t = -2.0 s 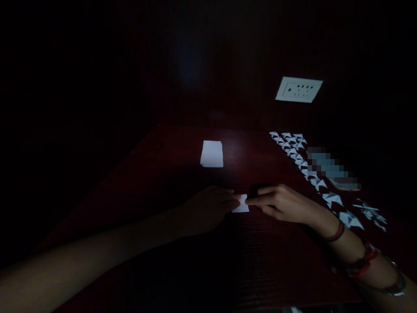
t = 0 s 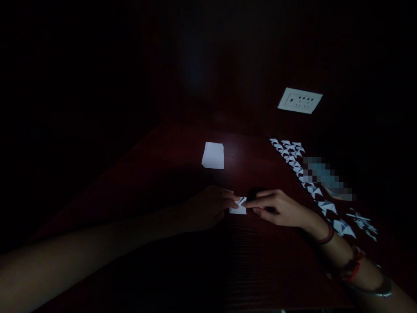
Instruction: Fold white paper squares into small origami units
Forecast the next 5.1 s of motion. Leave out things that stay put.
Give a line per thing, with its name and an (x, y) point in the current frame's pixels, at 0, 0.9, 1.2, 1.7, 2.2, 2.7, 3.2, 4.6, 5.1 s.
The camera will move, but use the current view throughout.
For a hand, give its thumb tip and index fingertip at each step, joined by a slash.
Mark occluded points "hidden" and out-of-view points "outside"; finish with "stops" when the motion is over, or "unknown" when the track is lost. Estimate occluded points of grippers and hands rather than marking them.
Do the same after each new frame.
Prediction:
right hand: (256, 211)/(243, 206) (255, 202)/(243, 194) (250, 204)/(245, 200) (250, 207)/(246, 209) (253, 210)/(246, 211) (252, 209)/(244, 210) (255, 209)/(242, 208) (261, 210)/(246, 207) (259, 211)/(244, 210)

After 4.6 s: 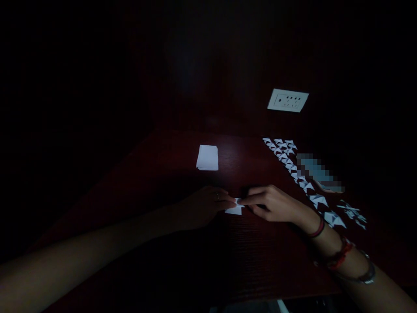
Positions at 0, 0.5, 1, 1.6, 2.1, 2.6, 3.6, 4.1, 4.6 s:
right hand: (254, 207)/(239, 206) (252, 208)/(238, 208) (251, 210)/(237, 208) (253, 209)/(243, 208) (250, 211)/(237, 209) (249, 210)/(238, 210) (249, 205)/(239, 200) (247, 205)/(240, 207) (245, 200)/(242, 204)

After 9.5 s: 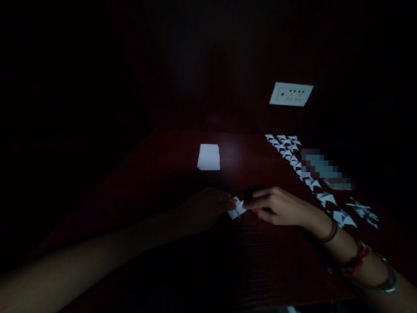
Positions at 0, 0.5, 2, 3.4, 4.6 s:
small folded white paper: (237, 208) (237, 208) (236, 208) (240, 192) (237, 199)
right hand: (256, 211)/(246, 213) (256, 212)/(244, 213) (256, 212)/(242, 211) (258, 191)/(250, 185) (250, 209)/(240, 203)

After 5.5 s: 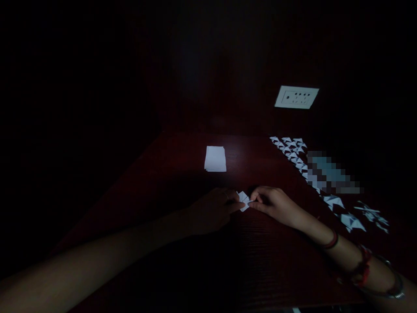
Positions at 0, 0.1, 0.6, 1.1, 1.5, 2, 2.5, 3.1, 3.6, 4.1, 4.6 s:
right hand: (252, 204)/(252, 204) (252, 203)/(252, 205) (256, 207)/(249, 209) (257, 209)/(248, 209) (260, 211)/(248, 208) (259, 211)/(252, 209) (261, 212)/(254, 213) (261, 212)/(251, 211) (259, 210)/(248, 205) (255, 200)/(255, 205) (254, 200)/(254, 203)

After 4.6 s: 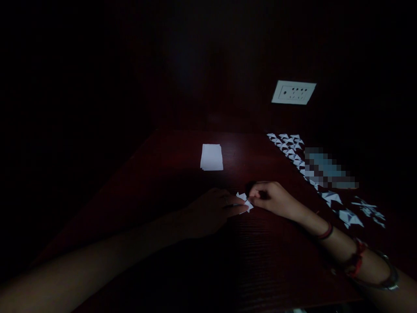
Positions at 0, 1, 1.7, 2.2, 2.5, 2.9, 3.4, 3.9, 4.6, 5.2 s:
left hand: (226, 215)/(247, 209) (230, 215)/(246, 210) (229, 215)/(246, 208) (231, 215)/(246, 210) (231, 216)/(246, 210) (229, 212)/(247, 208) (226, 207)/(239, 198) (230, 208)/(237, 200) (235, 215)/(240, 205) (237, 217)/(245, 211)
right hand: (253, 199)/(252, 203) (253, 198)/(253, 201) (260, 205)/(249, 204) (259, 207)/(248, 205) (263, 206)/(254, 206) (261, 207)/(247, 205) (259, 204)/(246, 200) (253, 212)/(241, 198) (254, 212)/(242, 206) (264, 210)/(246, 208)

